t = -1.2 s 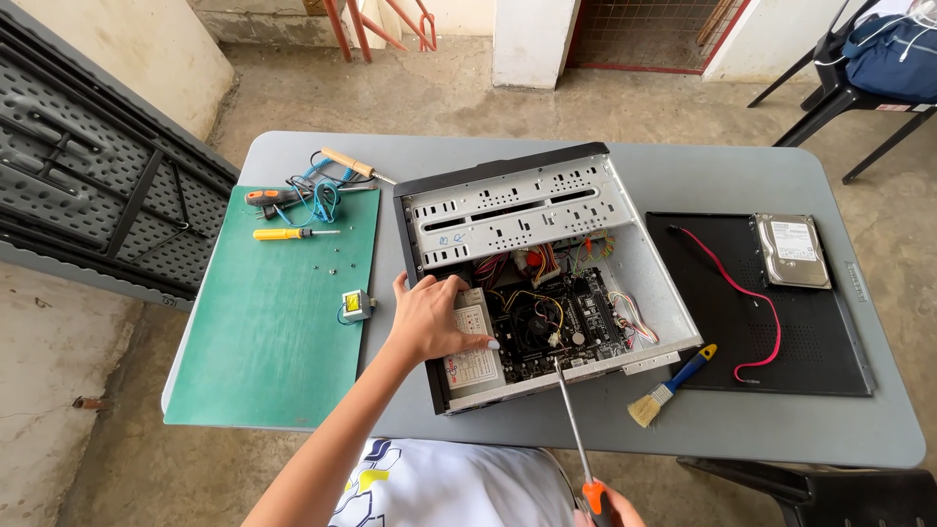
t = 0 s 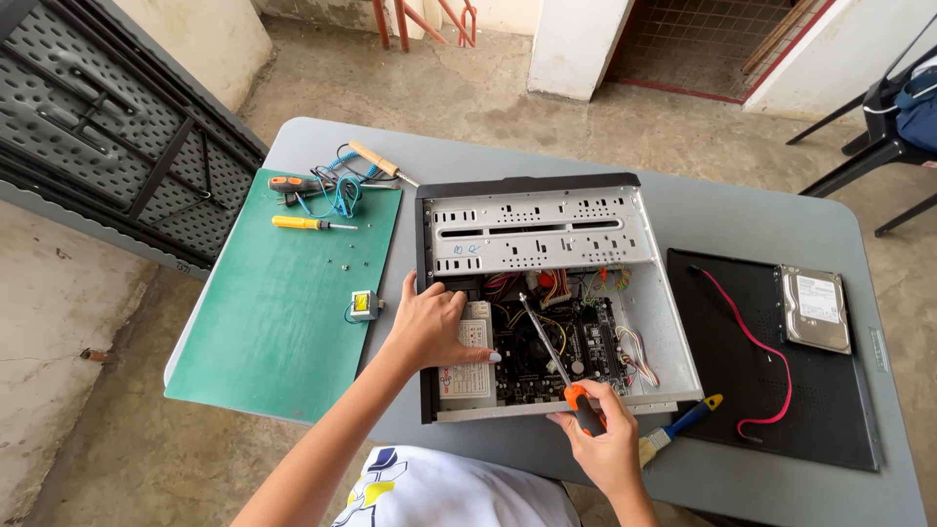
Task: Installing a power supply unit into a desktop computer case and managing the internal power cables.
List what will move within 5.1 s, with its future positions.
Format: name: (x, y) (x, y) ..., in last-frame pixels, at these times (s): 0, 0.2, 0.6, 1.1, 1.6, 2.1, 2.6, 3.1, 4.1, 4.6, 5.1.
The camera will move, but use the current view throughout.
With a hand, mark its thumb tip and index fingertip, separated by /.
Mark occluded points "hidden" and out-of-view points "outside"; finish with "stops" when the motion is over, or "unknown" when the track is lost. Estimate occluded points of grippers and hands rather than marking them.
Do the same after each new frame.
open desktop computer case: (549, 300) (551, 298) (553, 308) (567, 327) (579, 323) (577, 327) (581, 331) stops
long screwdriver with orange and black handle: (567, 379) (567, 377) (567, 378) (600, 371) (609, 360) (604, 359) (601, 360) (601, 362) (602, 372) stops
left hand: (497, 359)/(453, 314) (496, 362)/(452, 321) (497, 358)/(447, 323) (504, 355)/(441, 318) (517, 333)/(467, 331) (512, 309)/(485, 327) (478, 301)/(483, 322) (524, 328)/(484, 308) (519, 321)/(490, 329) (514, 338)/(494, 342) (520, 335)/(501, 333)
right hand: (553, 413)/(575, 390) (552, 417)/(575, 388) (550, 426)/(576, 395) (569, 424)/(600, 388) (581, 427)/(613, 380) (579, 422)/(613, 379) (578, 427)/(610, 382) (577, 429)/(611, 389) (578, 438)/(609, 392) stops

